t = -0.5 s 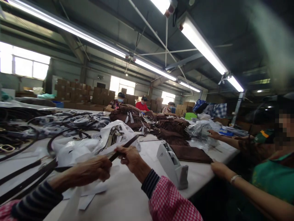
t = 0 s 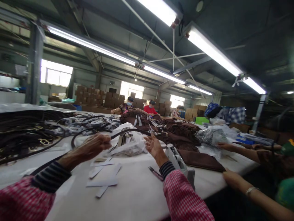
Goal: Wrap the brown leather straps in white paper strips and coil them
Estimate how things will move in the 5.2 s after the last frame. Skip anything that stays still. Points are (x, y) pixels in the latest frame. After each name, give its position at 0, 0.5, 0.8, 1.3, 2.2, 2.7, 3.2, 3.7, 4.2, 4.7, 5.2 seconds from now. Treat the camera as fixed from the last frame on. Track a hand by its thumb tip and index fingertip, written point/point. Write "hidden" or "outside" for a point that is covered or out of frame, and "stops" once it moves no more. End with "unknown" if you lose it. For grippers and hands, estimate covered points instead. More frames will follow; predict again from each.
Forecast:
brown leather strap with gold clasps: (126, 130) (147, 159) (150, 146) (145, 147) (143, 157) (139, 164) (125, 178) (110, 185) (95, 195) (97, 190) (108, 182)
translucent white paper sleeve strip: (97, 199) (100, 219) outside outside outside outside outside outside outside outside outside
right hand: (149, 130)/(148, 137) (128, 172)/(128, 175) (145, 146)/(145, 147) (133, 151)/(135, 153) (128, 164)/(129, 166) (114, 185)/(116, 188) (124, 166)/(118, 178) (116, 161)/(101, 173) (109, 159)/(99, 165) (105, 160)/(92, 168) (122, 144)/(107, 150)

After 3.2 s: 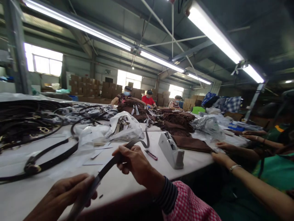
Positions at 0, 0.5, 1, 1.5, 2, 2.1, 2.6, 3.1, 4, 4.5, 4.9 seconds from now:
brown leather strap with gold clasps: (120, 156) (107, 162) (95, 168) (97, 165) (105, 159) (101, 157) (95, 171) (90, 155) (75, 154) (40, 148) (87, 122)
translucent white paper sleeve strip: (82, 201) (68, 211) outside (77, 200) (86, 195) (80, 194) outside outside (58, 196) (9, 199) (47, 174)
left hand: (96, 172)/(98, 187) (89, 176)/(89, 190) (94, 162)/(97, 173) (101, 153)/(105, 161) (97, 179)/(102, 167) (98, 169)/(104, 162) (88, 183)/(92, 190) (88, 171)/(87, 178) (87, 128)/(100, 122) (58, 151)/(44, 170) unknown
right hand: (119, 146)/(114, 156) (111, 142)/(99, 153) (105, 141)/(97, 147) (102, 142)/(91, 149) (116, 129)/(104, 134) (110, 128)/(95, 134) (116, 146)/(103, 162) (108, 113)/(115, 121) (100, 91)/(102, 92) (118, 61)/(110, 79) (109, 37)/(110, 56)

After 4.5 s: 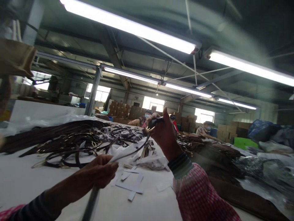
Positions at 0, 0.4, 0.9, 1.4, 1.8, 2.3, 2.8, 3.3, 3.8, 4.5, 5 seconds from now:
brown leather strap with gold clasps: (115, 161) (139, 147) (147, 135) (142, 146) (139, 157) (107, 159) (134, 176) (137, 175) (132, 176) (136, 184) (138, 182)
translucent white paper sleeve strip: (95, 193) (114, 181) (134, 168) (134, 171) (131, 179) (100, 185) (113, 208) (125, 199) (122, 205) (127, 210) (132, 201)
right hand: (160, 105)/(154, 117) (158, 96)/(156, 103) (164, 89)/(164, 102) (159, 109)/(156, 116) (169, 110)/(159, 117) (161, 141)/(143, 144) (146, 138)/(142, 147) (155, 125)/(152, 137) (154, 128)/(151, 139) (155, 132)/(149, 143) (155, 130)/(148, 140)

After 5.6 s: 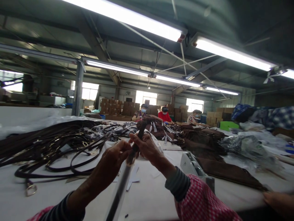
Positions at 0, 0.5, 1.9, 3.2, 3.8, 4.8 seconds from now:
brown leather strap with gold clasps: (124, 178) (121, 184) (124, 142) (124, 136) (131, 138) (134, 159)
translucent white paper sleeve strip: (120, 192) (118, 194) (123, 148) (124, 136) (131, 138) (134, 159)
left hand: (133, 148)/(131, 155) (137, 160)/(135, 164) (148, 102)/(146, 110) (156, 62)/(160, 68) (166, 45)/(171, 52) (166, 101)/(163, 103)
right hand: (130, 133)/(130, 144) (134, 133)/(132, 141) (151, 78)/(141, 87) (179, 18)/(162, 37) (168, 21)/(153, 45) (155, 70)/(144, 83)

